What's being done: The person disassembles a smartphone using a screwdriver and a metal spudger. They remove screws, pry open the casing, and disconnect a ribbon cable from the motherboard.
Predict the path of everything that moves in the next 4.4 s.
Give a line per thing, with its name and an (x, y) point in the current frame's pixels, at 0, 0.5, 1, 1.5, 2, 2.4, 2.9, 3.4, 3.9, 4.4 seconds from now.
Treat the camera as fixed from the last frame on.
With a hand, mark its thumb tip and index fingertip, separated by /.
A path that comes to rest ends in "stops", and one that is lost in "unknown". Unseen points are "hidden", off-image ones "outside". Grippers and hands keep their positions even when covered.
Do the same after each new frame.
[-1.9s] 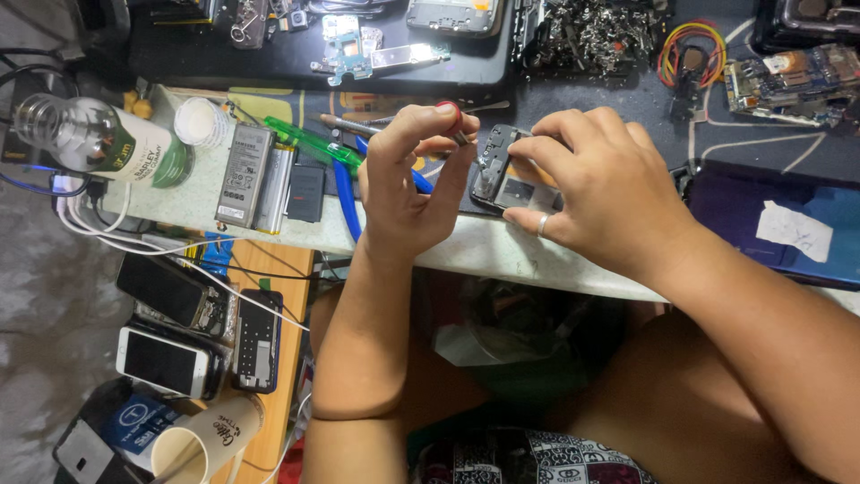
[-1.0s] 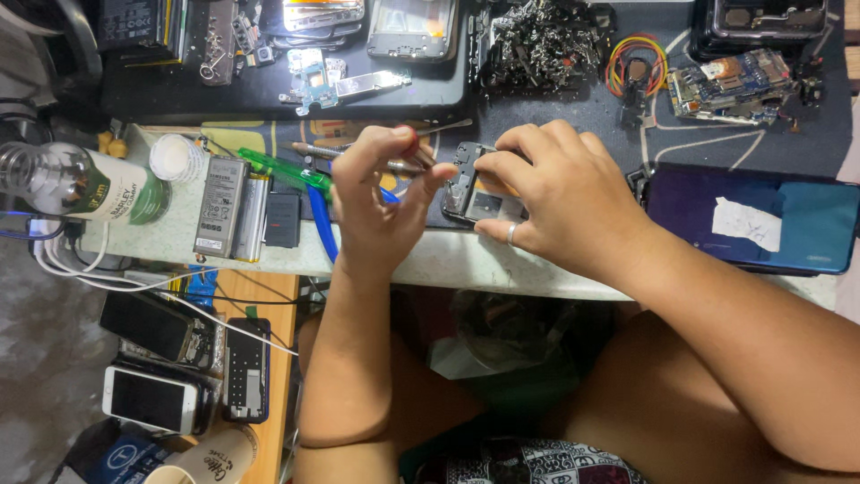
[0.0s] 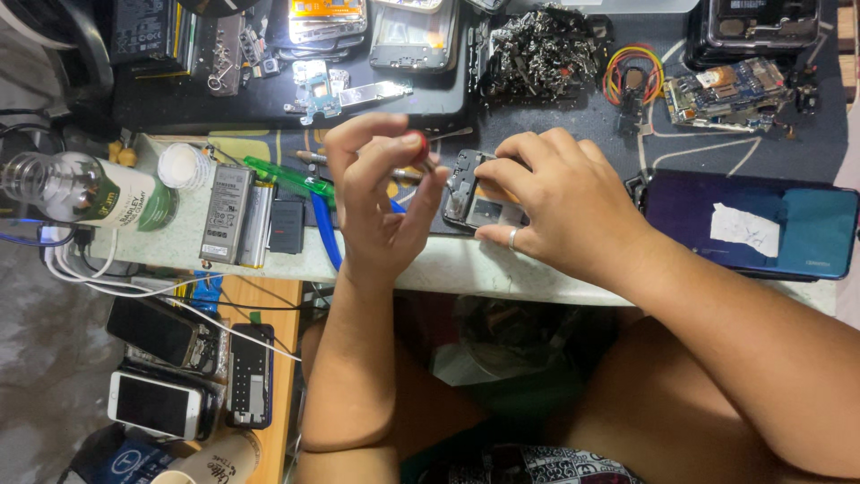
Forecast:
red-capped precision screwdriver: (426, 161) (425, 159) (425, 157) (426, 161) (424, 166) (424, 160) (414, 159) (409, 155) (413, 158) (405, 159)
left hand: (437, 166)/(406, 137) (438, 164)/(406, 132) (434, 165)/(404, 135) (439, 168)/(404, 138) (438, 169)/(403, 140) (436, 168)/(394, 138) (428, 171)/(362, 138) (420, 159)/(360, 130) (427, 163)/(369, 130) (419, 162)/(352, 135)
right hand: (486, 238)/(486, 179) (485, 238)/(486, 177) (487, 239)/(487, 175) (481, 230)/(487, 180) (481, 231)/(486, 178) (483, 230)/(489, 179) (483, 211)/(485, 188) (480, 214)/(481, 188) (470, 207)/(471, 182) (468, 196)/(475, 188)

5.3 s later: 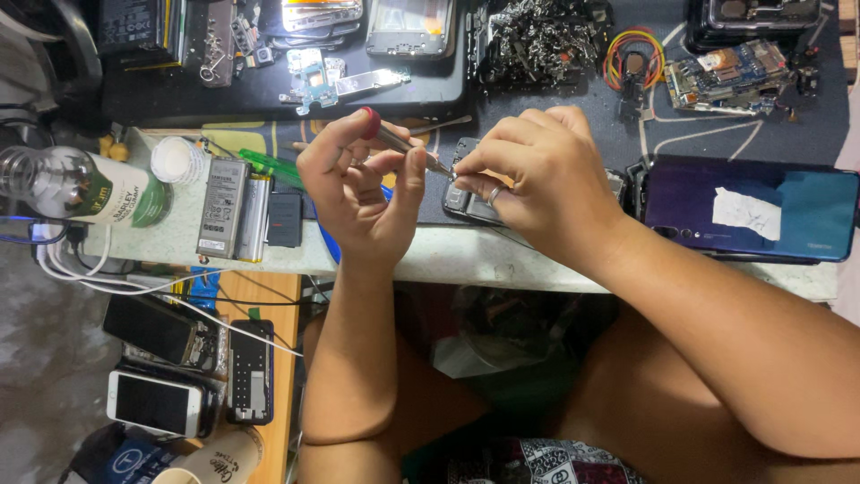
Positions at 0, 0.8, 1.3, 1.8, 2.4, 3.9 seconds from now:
opened smartphone with orange ribbon cable: (529, 192) (529, 192) (499, 205) (494, 191) (501, 189) (510, 190)
left hand: (419, 152)/(353, 117) (410, 153)/(340, 116) (409, 155)/(346, 124) (414, 158)/(363, 136) (424, 161)/(385, 137) (425, 163)/(396, 130)
right hand: (458, 187)/(469, 177) (476, 179)/(468, 166) (486, 178)/(476, 148) (475, 214)/(460, 158) (475, 213)/(453, 162) (475, 217)/(453, 166)

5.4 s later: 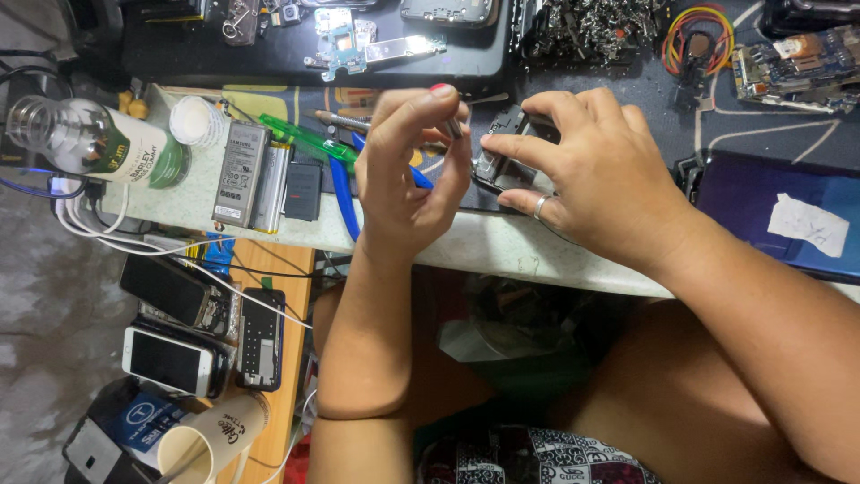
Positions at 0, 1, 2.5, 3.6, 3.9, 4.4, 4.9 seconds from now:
red-capped precision screwdriver: (453, 125) (417, 129) (461, 138) (488, 152) (487, 152) (483, 150) (480, 150)
opened smartphone with orange ribbon cable: (550, 175) (579, 172) (557, 175) stops
left hand: (466, 136)/(438, 93) (435, 131)/(377, 99) (479, 144)/(448, 107) (493, 162)/(476, 132) (487, 160)/(472, 129) (494, 156)/(476, 121) (485, 158)/(465, 121)
right hand: (506, 203)/(491, 144) (482, 174)/(489, 169) (515, 195)/(522, 146) stops

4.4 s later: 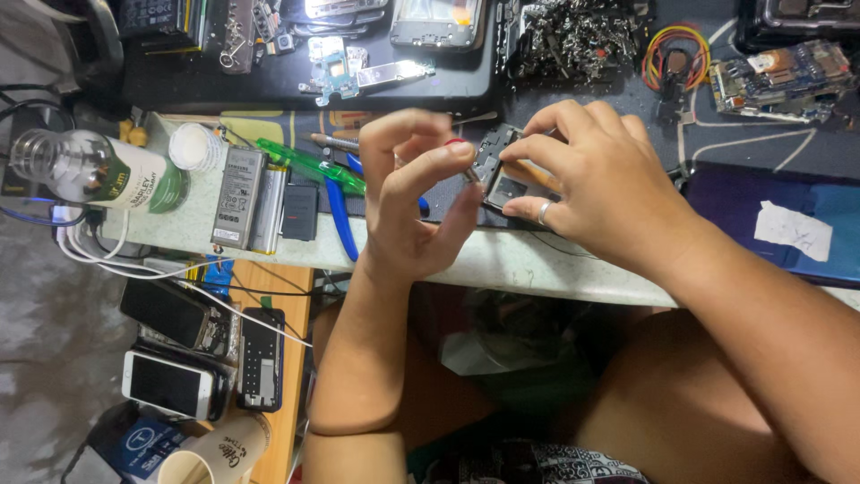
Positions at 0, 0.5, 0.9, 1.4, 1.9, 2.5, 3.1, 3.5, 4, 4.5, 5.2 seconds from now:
red-capped precision screwdriver: (469, 171) (467, 171) (463, 169) (463, 172) (452, 166) (442, 161) (436, 159) (430, 158) (392, 153) (379, 160) (357, 160)
opened smartphone with orange ribbon cable: (554, 192) (554, 192) (554, 192) (554, 192) (554, 192) (554, 192) (554, 192) (554, 192) (557, 188) (533, 205) (533, 205)
left hand: (480, 175)/(460, 144) (472, 177)/(450, 144) (470, 172)/(447, 144) (467, 174)/(443, 138) (474, 167)/(429, 134) (459, 166)/(388, 132) (456, 166)/(382, 131) (456, 164)/(385, 133) (418, 155)/(331, 136) (403, 159)/(312, 148) (373, 158)/(287, 162)
right hand: (509, 212)/(511, 164) (509, 213)/(511, 163) (509, 213)/(510, 161) (518, 206)/(519, 164) (512, 216)/(521, 165) (503, 201)/(508, 185) (502, 199)/(510, 185) (492, 193)/(497, 178) (473, 205)/(472, 168) (483, 201)/(471, 169) (500, 195)/(498, 184)

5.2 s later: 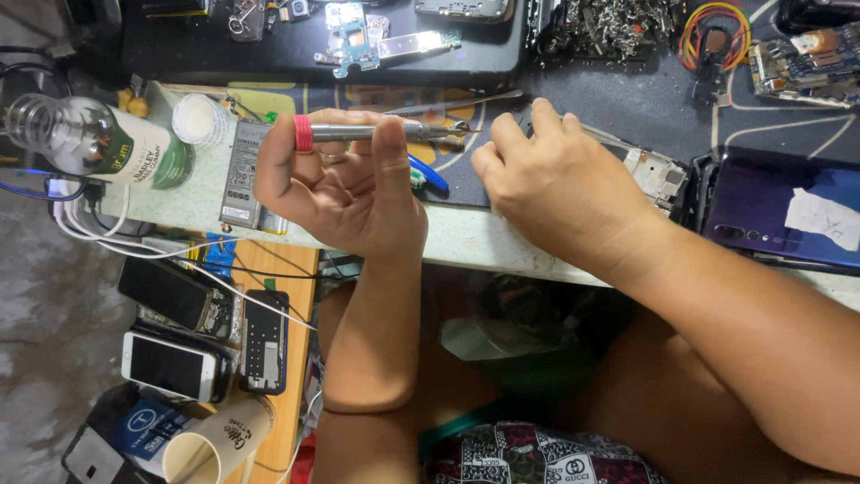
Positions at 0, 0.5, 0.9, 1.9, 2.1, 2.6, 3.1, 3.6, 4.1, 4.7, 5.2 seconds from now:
red-capped precision screwdriver: (370, 132) (386, 137) (428, 141) (615, 43) (605, 48) (608, 58) (585, 83) (562, 96) (536, 107) (524, 113) (517, 108)
opened smartphone with orange ribbon cable: (594, 164) (594, 164) (594, 164) (594, 164) (594, 164) (594, 164) (594, 164) (594, 164) (542, 186) (544, 187) (576, 173)
metal spudger with blade tip: (330, 112) (330, 112) (330, 112) (330, 112) (384, 125) (294, 183) (405, 255) (473, 289) (485, 288) (485, 287) (454, 291)
left hand: (387, 131)/(293, 132) (413, 141)/(308, 133) (457, 154)/(368, 112) (349, 130)/(349, 133) (346, 129)/(348, 129) (365, 166)/(331, 148) (451, 237)/(422, 230) (475, 260)/(465, 271) (490, 257)/(492, 269) (493, 259)/(491, 266) (466, 249)/(471, 243)
right hand: (517, 176)/(515, 164) (516, 155)/(518, 93) (488, 182)/(480, 139) (570, 120)/(565, 94) (580, 119)/(579, 91) (578, 98)/(574, 79) (559, 113)/(554, 94) (545, 131)/(541, 120) (537, 133)/(529, 136) (531, 137)/(524, 145) (540, 140)/(524, 141)

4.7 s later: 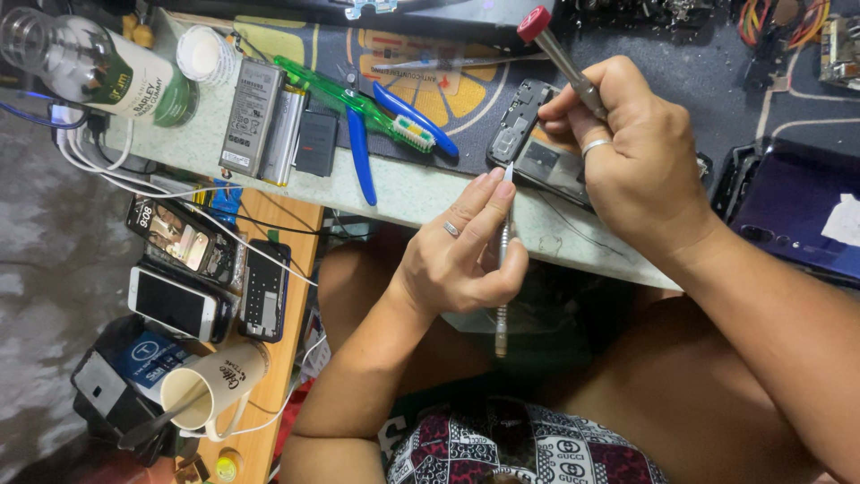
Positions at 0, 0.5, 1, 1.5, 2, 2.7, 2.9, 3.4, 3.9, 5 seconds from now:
red-capped precision screwdriver: (568, 70) (561, 63) (569, 70) (567, 75) (558, 77) (547, 83) (545, 83) (539, 87) (594, 62) (668, 45)
opened smartphone with orange ribbon cable: (589, 153) (593, 150) (592, 153) (588, 158) (584, 159) (583, 159) (585, 157) (584, 154) (576, 173) (559, 192)
metal spudger with blade tip: (504, 261) (477, 261) (434, 245) (430, 235) (426, 148) (469, 259) (471, 259) (473, 258) (448, 257) (484, 198)
left hand: (514, 232)/(512, 240) (486, 219)/(493, 213) (464, 220)/(462, 215) (465, 214)/(451, 209) (462, 164)/(466, 152) (486, 226)/(476, 233) (488, 222)/(476, 237) (490, 218)/(476, 236) (490, 217)/(467, 215) (493, 181)/(496, 161)
right hand: (574, 99)/(564, 108) (582, 104)/(565, 103) (573, 101)/(563, 108) (574, 111)/(558, 103) (570, 112)/(552, 106) (565, 116)/(554, 109) (563, 115)/(553, 112) (562, 116)/(551, 115) (580, 104)/(567, 91) (643, 71)/(613, 57)

